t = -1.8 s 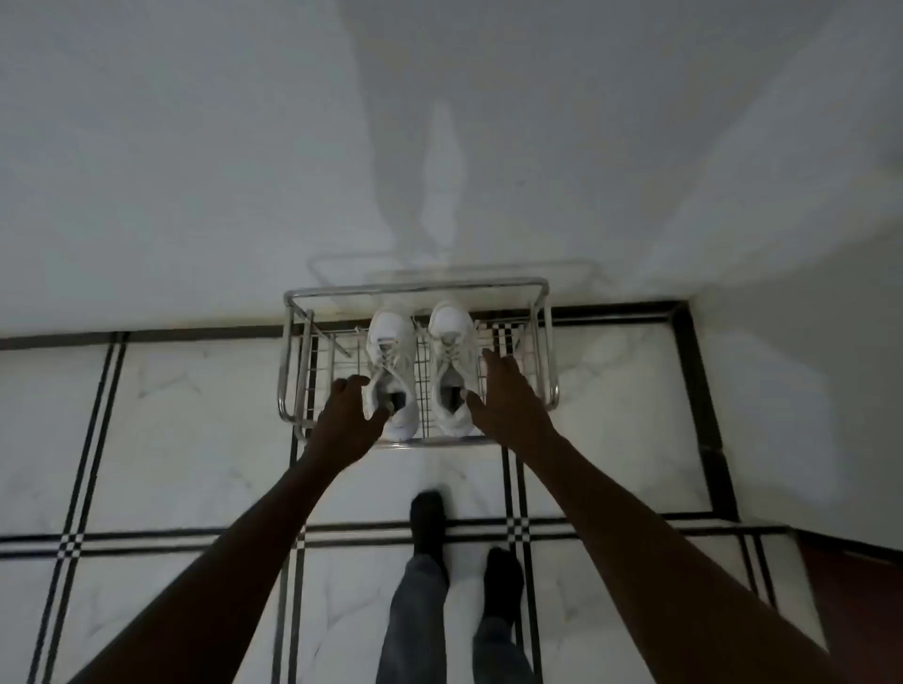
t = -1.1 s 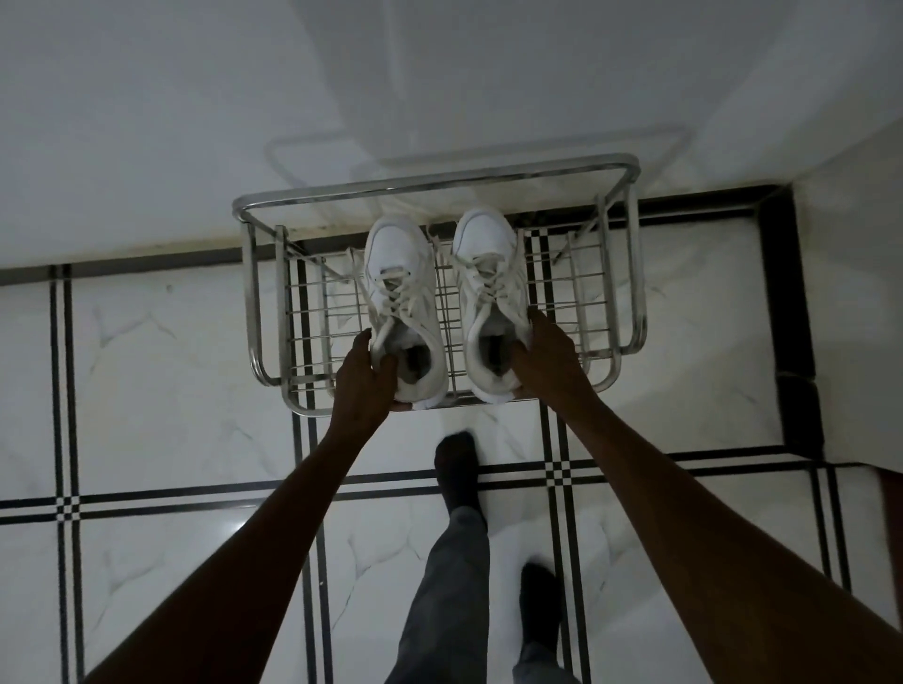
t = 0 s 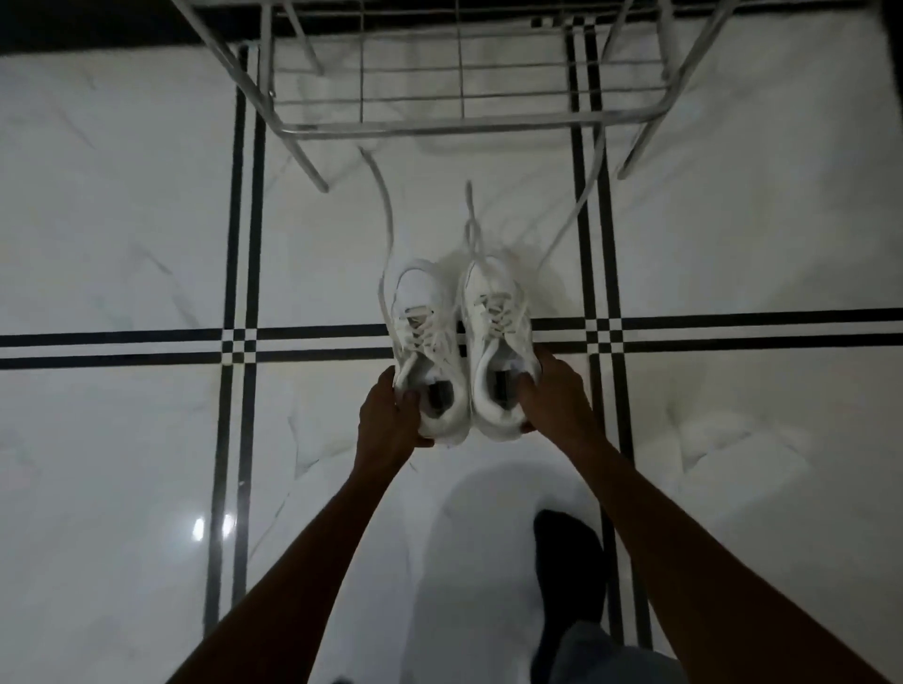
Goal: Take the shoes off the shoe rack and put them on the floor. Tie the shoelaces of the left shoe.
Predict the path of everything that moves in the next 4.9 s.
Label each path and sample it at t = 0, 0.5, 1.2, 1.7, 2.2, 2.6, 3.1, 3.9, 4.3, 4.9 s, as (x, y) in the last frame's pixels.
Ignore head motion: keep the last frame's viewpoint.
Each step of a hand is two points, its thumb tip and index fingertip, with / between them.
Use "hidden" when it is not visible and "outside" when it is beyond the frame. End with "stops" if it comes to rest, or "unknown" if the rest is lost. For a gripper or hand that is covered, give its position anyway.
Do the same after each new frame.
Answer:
white sneaker: (427, 353) (424, 362) (415, 382) (404, 385) (395, 407) (397, 401) (397, 399) (407, 388) (412, 385) (399, 382)
white sneaker: (498, 347) (486, 346) (488, 367) stops
left hand: (411, 390)/(410, 377) (417, 379)/(396, 362) (387, 361)/(385, 363) (373, 364)/(370, 362) (341, 326)/(360, 329) (369, 340)/(393, 353) (344, 323)/(369, 327) (339, 359)/(318, 343) (390, 365)/(397, 358) (346, 390)/(361, 372)
right hand: (517, 367)/(519, 363) (495, 368)/(504, 347) (438, 357)/(429, 360) (428, 349)/(420, 346) (370, 362)/(356, 357) (381, 364)/(390, 359) (389, 344)/(395, 340) (433, 354)/(437, 328) (437, 364)/(420, 366) (440, 360)/(439, 358)

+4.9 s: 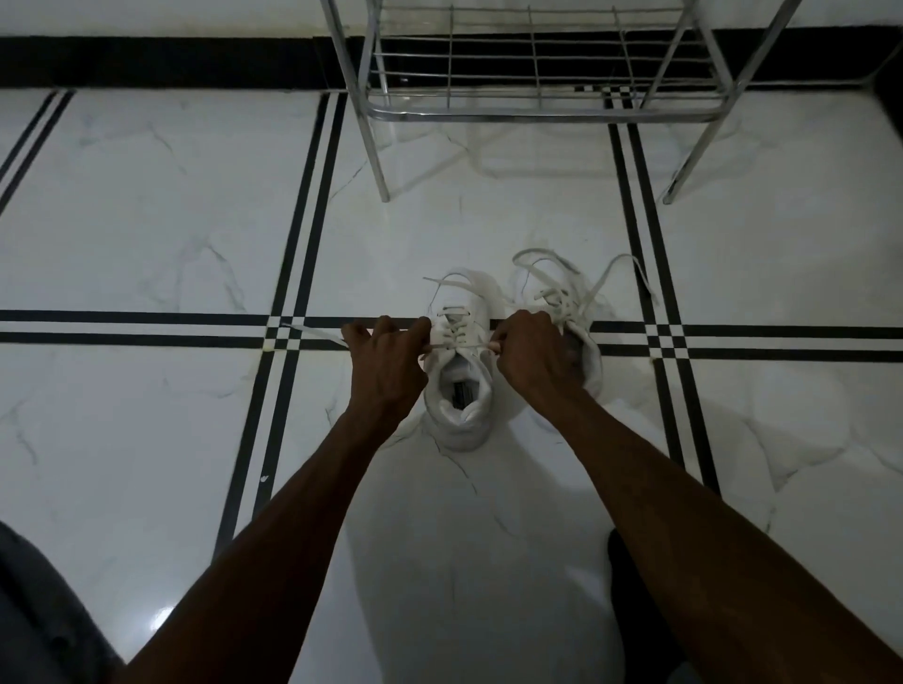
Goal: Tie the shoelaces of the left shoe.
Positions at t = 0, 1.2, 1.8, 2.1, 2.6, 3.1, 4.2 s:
left hand: (402, 364)/(420, 346) (426, 300)/(441, 304) (450, 299)/(461, 291) (449, 312)/(438, 282) (444, 314)/(430, 288) (447, 319)/(456, 306) (390, 342)/(392, 344)
right hand: (503, 340)/(500, 341) (476, 297)/(460, 289) (458, 311)/(459, 303) (450, 298)/(451, 302) (469, 325)/(460, 318) (463, 313)/(472, 309) (527, 334)/(530, 331)

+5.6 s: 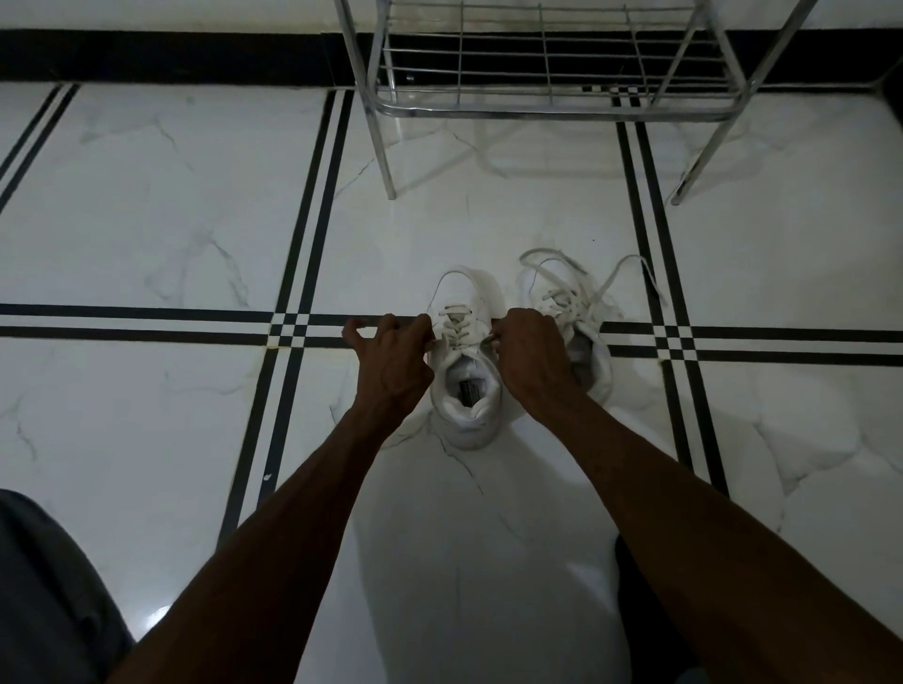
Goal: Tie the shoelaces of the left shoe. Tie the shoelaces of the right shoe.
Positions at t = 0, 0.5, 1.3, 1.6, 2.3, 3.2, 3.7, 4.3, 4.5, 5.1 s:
white sneaker: (464, 358) (462, 358) (442, 357) (452, 345) stops
white sneaker: (571, 340) (571, 340) (571, 340) (581, 350) (552, 361) (540, 361) (547, 364) (547, 361) (547, 359) (536, 361)
left hand: (407, 362)/(422, 346) (433, 331)/(432, 334) (458, 294)/(459, 301) (566, 331)/(557, 322) (548, 336)/(543, 333) (508, 338)/(509, 334) (523, 242)/(536, 265) (534, 276)/(543, 294) (523, 271)/(531, 288) (420, 314)/(412, 319)
right hand: (506, 347)/(502, 356) (486, 334)/(489, 340) (518, 320)/(511, 317) (610, 319)/(610, 321) (559, 335)/(564, 333) (558, 322)/(561, 325) (524, 309)/(509, 309) (555, 297)/(555, 290) (554, 291)/(562, 282) (608, 328)/(606, 338)

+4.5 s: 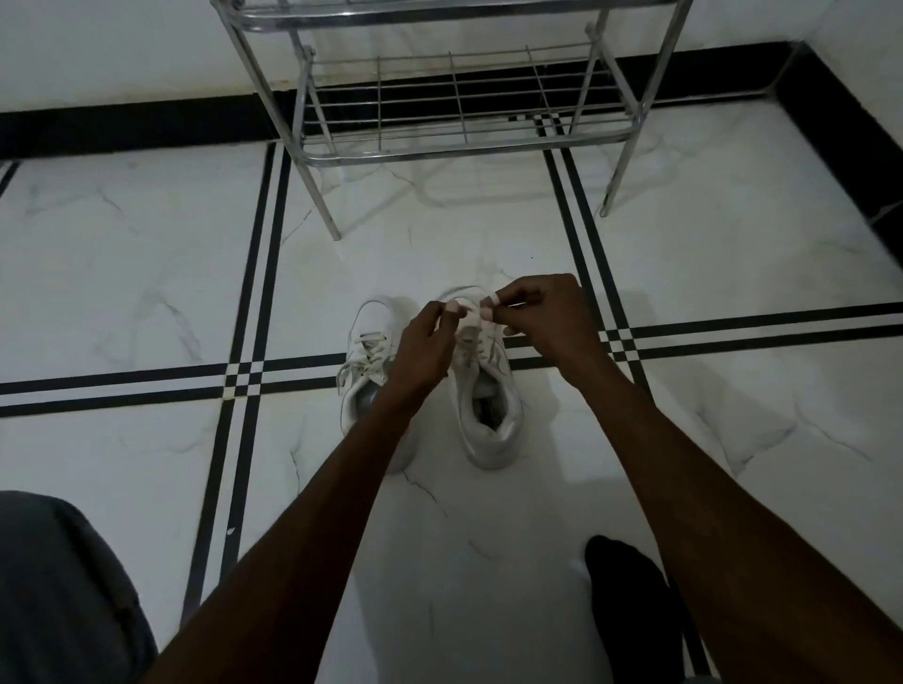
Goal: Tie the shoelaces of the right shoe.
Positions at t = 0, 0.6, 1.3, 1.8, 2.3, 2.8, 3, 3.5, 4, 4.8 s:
left hand: (452, 298)/(466, 312) (364, 349)/(358, 354) (448, 361)/(462, 363) (440, 359)/(441, 366) (446, 346)/(444, 356) (441, 355)/(449, 365) (441, 351)/(444, 367) (432, 302)/(447, 335) (459, 308)/(475, 309) (472, 326)/(450, 294)
right hand: (483, 313)/(490, 304) (546, 340)/(546, 349) (516, 356)/(502, 354) (512, 356)/(510, 357) (515, 329)/(514, 349) (509, 361)/(511, 360) (517, 342)/(512, 360) (527, 280)/(519, 302) (494, 322)/(485, 304) (478, 312)/(478, 312)

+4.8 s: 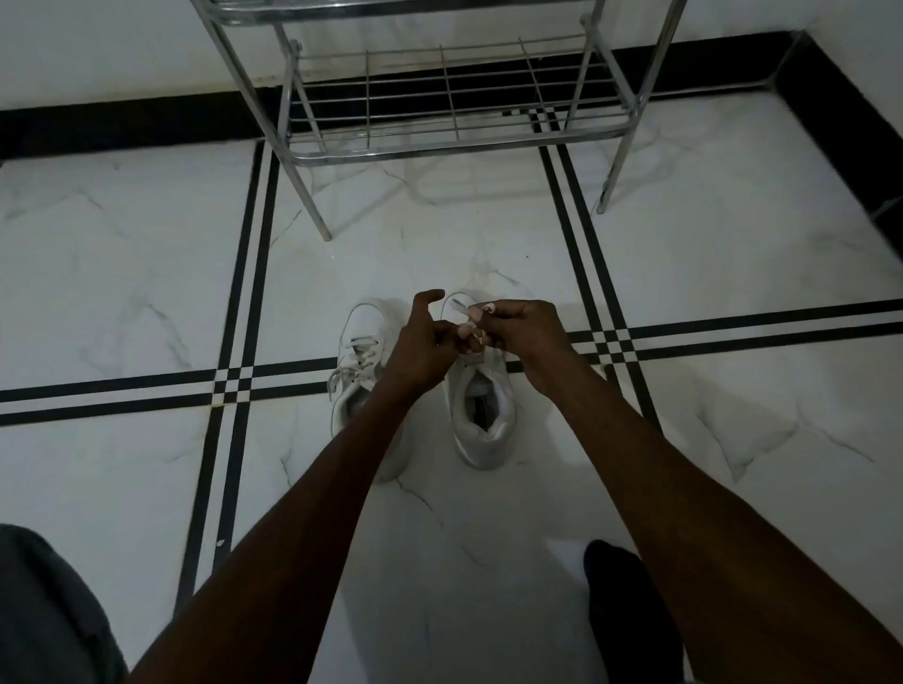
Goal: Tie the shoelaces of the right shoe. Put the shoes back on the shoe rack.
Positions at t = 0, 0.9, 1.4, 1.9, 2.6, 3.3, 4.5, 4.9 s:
white sneaker: (480, 381) (476, 381) (475, 375) (475, 373) (478, 375) (477, 377) (448, 374) (441, 374)
left hand: (465, 330)/(442, 297) (451, 336)/(457, 325) (419, 341)/(421, 340) (386, 367)/(404, 372) (441, 374)/(455, 318) (428, 383)/(439, 376) (364, 383)/(358, 385) (364, 404)/(361, 382)
right hand: (471, 316)/(472, 315) (477, 332)/(482, 324) (527, 341)/(537, 346) (544, 350)/(553, 343) (510, 359)/(492, 319) (530, 352)/(511, 351) (460, 394)/(466, 375) (452, 393)/(459, 380)

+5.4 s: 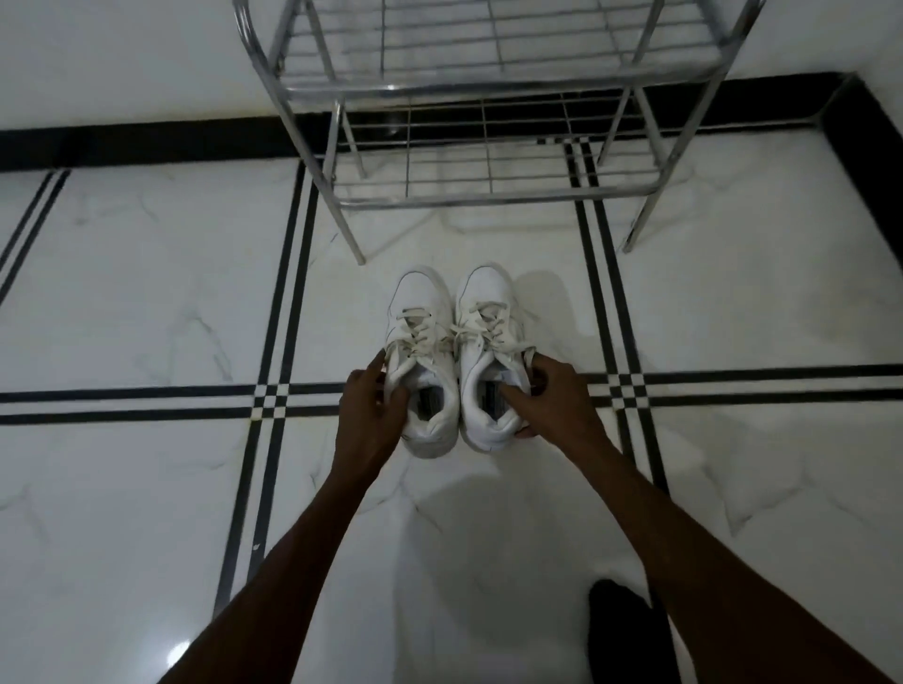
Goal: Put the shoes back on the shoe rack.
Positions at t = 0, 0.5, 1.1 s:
white sneaker: (422, 361) outside outside
white sneaker: (491, 358) outside outside
left hand: (402, 387)/(396, 351) outside outside
right hand: (504, 390)/(508, 378) (689, 34)/(683, 37) outside

